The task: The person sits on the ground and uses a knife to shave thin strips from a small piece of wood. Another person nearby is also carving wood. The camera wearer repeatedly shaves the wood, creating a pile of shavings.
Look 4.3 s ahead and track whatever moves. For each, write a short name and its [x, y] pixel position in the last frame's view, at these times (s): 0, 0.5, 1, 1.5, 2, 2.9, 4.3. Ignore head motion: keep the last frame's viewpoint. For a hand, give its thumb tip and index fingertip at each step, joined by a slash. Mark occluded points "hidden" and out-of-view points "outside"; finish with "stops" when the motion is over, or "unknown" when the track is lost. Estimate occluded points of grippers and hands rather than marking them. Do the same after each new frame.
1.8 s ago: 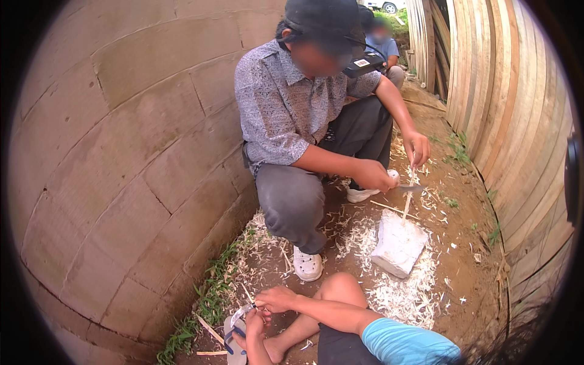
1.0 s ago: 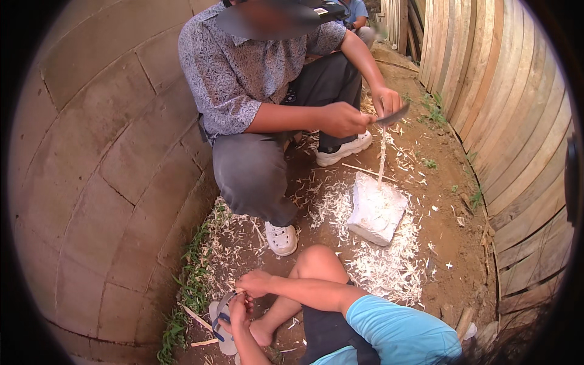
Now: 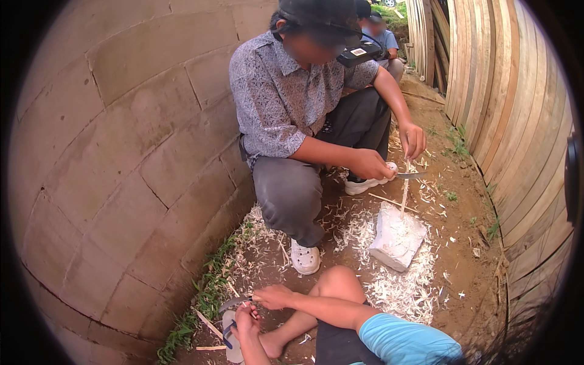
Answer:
curved carving knife: [235, 302] [241, 287] [241, 290] [242, 296] [246, 291] [246, 292] [240, 290]
thin pale wooden stick: [236, 294] [245, 297] [242, 298] [244, 303] [241, 302] [245, 302] [236, 294]
right hand: [261, 302]/[258, 296] [258, 295]/[263, 288] [262, 295]/[265, 289] [264, 301]/[266, 295] [260, 296]/[261, 286] [263, 293]/[262, 287] [252, 292]/[263, 291]

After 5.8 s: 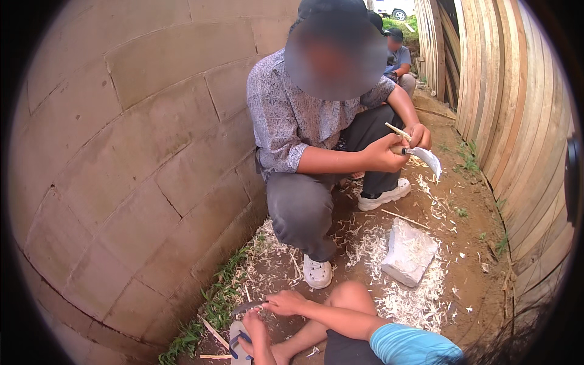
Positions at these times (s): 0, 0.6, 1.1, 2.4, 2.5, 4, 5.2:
curved carving knife: [248, 307] [246, 304] [247, 309] [249, 303] [248, 302] [258, 283] [266, 288]
thin pale wooden stick: [248, 297] [248, 298] [245, 297] [243, 290] [243, 289] [249, 293] [261, 293]
left hand: [252, 310]/[257, 310] [253, 312]/[259, 312] [249, 313]/[254, 314] [250, 310]/[254, 309] [250, 310]/[255, 309] [254, 309]/[255, 316] [266, 309]/[268, 317]
right hand: [264, 302]/[272, 301] [261, 302]/[273, 300] [260, 310]/[274, 308] [265, 304]/[267, 297] [264, 304]/[266, 297] [276, 290]/[268, 284] [277, 290]/[271, 286]

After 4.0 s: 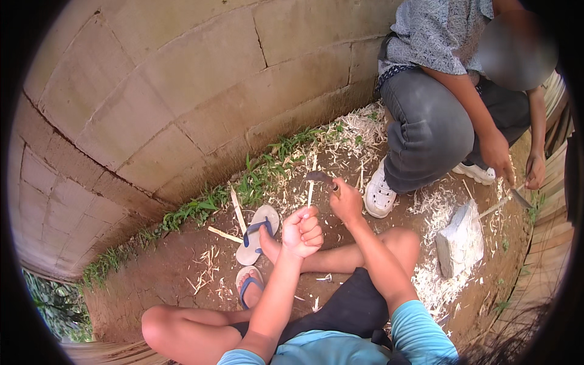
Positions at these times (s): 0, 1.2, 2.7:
thin pale wooden stick: [311, 186] [322, 192] [311, 180]
left hand: [306, 207]/[303, 217] [317, 213]/[314, 224] [305, 200]/[308, 209]

